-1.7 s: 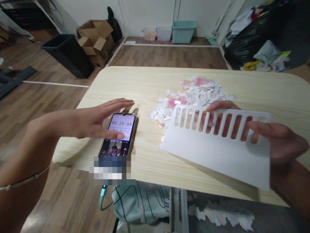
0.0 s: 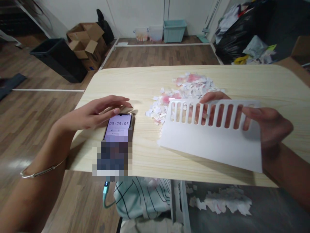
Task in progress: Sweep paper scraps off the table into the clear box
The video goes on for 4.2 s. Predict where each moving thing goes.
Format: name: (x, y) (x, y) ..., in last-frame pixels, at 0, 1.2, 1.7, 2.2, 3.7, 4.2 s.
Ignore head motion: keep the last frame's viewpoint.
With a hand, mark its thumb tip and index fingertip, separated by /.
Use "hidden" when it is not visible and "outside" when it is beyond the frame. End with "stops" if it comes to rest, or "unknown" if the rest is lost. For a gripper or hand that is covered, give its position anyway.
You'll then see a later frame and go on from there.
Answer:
white slotted plastic scraper: (211, 131) (206, 147) (206, 149) (207, 144) (183, 160) (195, 150)
left hand: (120, 112)/(131, 103) (123, 103)/(130, 103) (116, 94)/(117, 89) (111, 93)/(110, 88) (112, 95)/(109, 89) (112, 96)/(110, 88)
right hand: (239, 110)/(202, 100) (228, 135)/(196, 116) (229, 139)/(198, 121) (227, 133)/(201, 116) (194, 156)/(182, 156) (205, 134)/(196, 131)

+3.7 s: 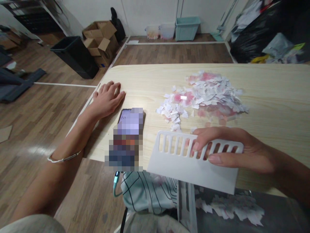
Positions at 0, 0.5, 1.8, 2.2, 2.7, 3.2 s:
white slotted plastic scraper: (196, 159) (209, 150) (211, 138) (209, 130) (205, 134) (195, 142)
right hand: (206, 156)/(196, 154) (220, 135)/(213, 130) (225, 123)/(222, 127) (229, 120)/(221, 124) (224, 126)/(216, 135) (212, 138)/(205, 146)

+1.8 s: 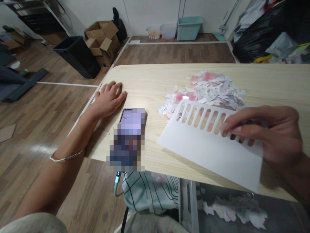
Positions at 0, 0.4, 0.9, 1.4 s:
white slotted plastic scraper: (214, 138) (212, 131) (208, 134) (197, 143)
right hand: (229, 124)/(225, 128) (232, 121)/(224, 124) (228, 127)/(219, 136) (215, 138)/(207, 147)

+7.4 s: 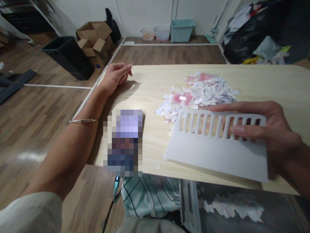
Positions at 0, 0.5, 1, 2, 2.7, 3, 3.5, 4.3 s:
white slotted plastic scraper: (219, 141) (231, 144) (244, 147) (213, 142) (197, 145) (199, 145) (200, 148) (210, 130)
left hand: (133, 65)/(128, 74) (134, 66)/(129, 75) (134, 66)/(129, 75) (135, 67)/(130, 76) (138, 71)/(132, 77) (138, 73)/(134, 79) (138, 72)/(133, 79) (141, 71)/(134, 79)

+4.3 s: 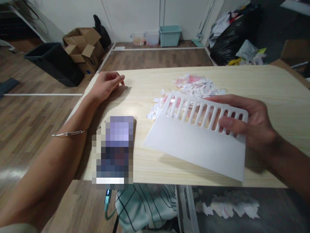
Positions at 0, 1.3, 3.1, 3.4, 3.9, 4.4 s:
white slotted plastic scraper: (200, 131) (219, 124) (214, 131) (211, 130) (212, 133) (211, 138)
right hand: (208, 121)/(206, 101) (230, 100)/(213, 97) (225, 109)/(216, 102) (221, 110)/(212, 103) (223, 111)/(213, 106) (219, 115)/(212, 110)

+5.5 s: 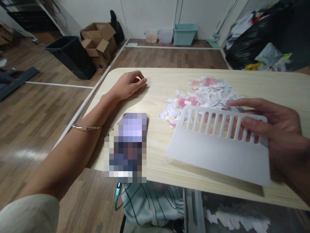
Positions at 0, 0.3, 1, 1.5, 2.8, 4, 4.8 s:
white slotted plastic scraper: (221, 142) (213, 146) (215, 148) (213, 142) (208, 155) (217, 148) (222, 142)
right hand: (227, 119)/(228, 105) (221, 123)/(218, 114) (222, 123)/(218, 116) (222, 120)/(218, 113) (218, 131)/(212, 123) (225, 122)/(221, 117) (226, 115)/(224, 109)

